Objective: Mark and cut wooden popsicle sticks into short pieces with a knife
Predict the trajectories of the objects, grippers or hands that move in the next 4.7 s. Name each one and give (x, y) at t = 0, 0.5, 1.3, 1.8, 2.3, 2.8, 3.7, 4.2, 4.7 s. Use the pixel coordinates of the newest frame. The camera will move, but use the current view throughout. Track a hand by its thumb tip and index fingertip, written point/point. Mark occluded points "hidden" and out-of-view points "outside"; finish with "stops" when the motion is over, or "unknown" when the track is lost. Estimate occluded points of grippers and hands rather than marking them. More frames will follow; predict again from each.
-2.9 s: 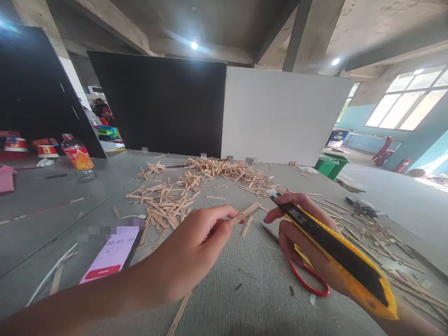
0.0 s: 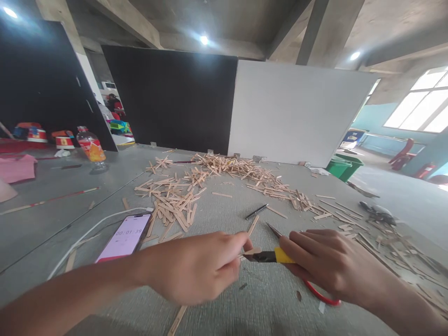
yellow and black utility knife: (291, 257) (283, 281) (272, 281) (270, 273) (272, 276) (274, 279) (266, 275) (264, 276) (279, 269)
pen-marked wooden popsicle stick: (250, 253) (257, 274) (256, 275) (252, 276) (253, 275) (253, 271) (253, 268) (253, 267) (254, 246)
left hand: (245, 264)/(251, 261) (258, 285)/(266, 281) (257, 292)/(264, 287) (254, 291)/(263, 283) (257, 292)/(264, 282) (254, 277)/(241, 282) (251, 274)/(237, 281) (253, 275)/(238, 282) (248, 250)/(242, 268)
right hand: (287, 257)/(286, 258) (293, 277)/(289, 282) (290, 277)/(287, 284) (284, 272)/(284, 277) (288, 274)/(283, 281) (292, 281)/(283, 283) (290, 278)/(287, 288) (286, 286)/(285, 294) (273, 272)/(281, 275)

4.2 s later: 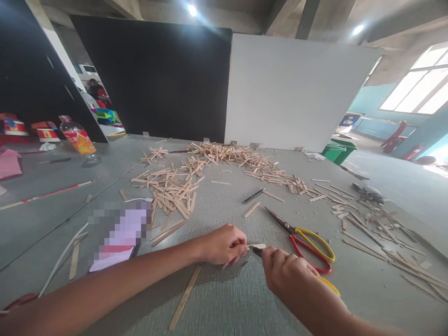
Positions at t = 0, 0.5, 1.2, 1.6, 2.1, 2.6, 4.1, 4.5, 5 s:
yellow and black utility knife: (263, 254) (278, 246) (277, 251) (280, 250) (278, 250) (281, 245) (288, 271) (286, 278) (288, 265)
pen-marked wooden popsicle stick: (253, 246) (253, 228) (255, 233) (256, 232) (256, 231) (255, 228) (262, 238) (263, 245) (260, 237)
left hand: (254, 254)/(240, 260) (249, 232)/(243, 248) (249, 237)/(243, 251) (249, 238)/(245, 251) (249, 238)/(246, 250) (249, 239)/(245, 252) (280, 265)/(269, 230) (274, 267)/(272, 249) (272, 259)/(262, 260)
right hand: (283, 260)/(282, 267) (272, 250)/(279, 252) (273, 255)/(278, 255) (274, 253)/(281, 252) (273, 253)/(279, 253) (277, 248)/(279, 243) (281, 250)/(277, 272) (278, 258)/(273, 287) (284, 248)/(280, 275)

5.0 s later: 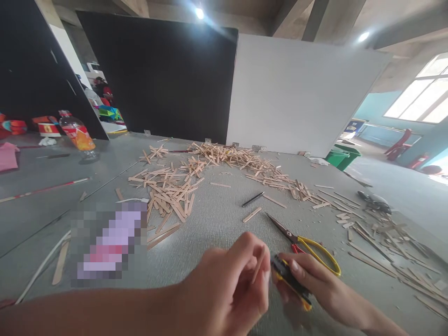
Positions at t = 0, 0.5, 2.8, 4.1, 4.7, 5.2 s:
yellow and black utility knife: (290, 281) (299, 270) (300, 279) (284, 278) stops
pen-marked wooden popsicle stick: (262, 251) (257, 238) (253, 235) (248, 257) stops
left hand: (275, 279)/(263, 280) (281, 249)/(267, 235) (256, 224)/(258, 239) (244, 246)/(234, 258) (251, 255)/(240, 259) (251, 254)/(240, 256)
right hand: (287, 261)/(281, 291) (288, 240)/(282, 265) (289, 286)/(274, 248) (282, 276)/(261, 260) stops

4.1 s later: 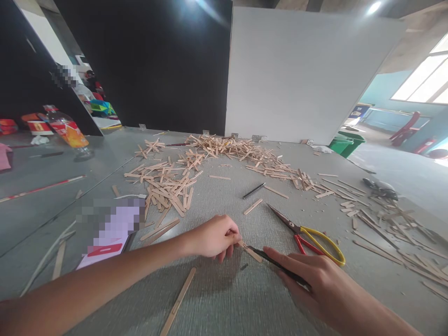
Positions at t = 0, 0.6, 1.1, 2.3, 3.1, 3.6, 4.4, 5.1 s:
yellow and black utility knife: (286, 271) (286, 269) (286, 269) (282, 260) (275, 250) (274, 250) (270, 243) (261, 242)
left hand: (244, 239)/(234, 251) (251, 248)/(240, 252) (251, 247)/(240, 249) (250, 241)/(239, 254) (250, 247)/(239, 257) (248, 253)/(241, 254) stops
right hand: (283, 269)/(261, 252) (284, 269)/(262, 251) (285, 268)/(263, 250) (288, 268)/(265, 248) (290, 252)/(279, 254) (294, 252)/(282, 256) (284, 244)/(276, 246) (285, 239)/(279, 249)

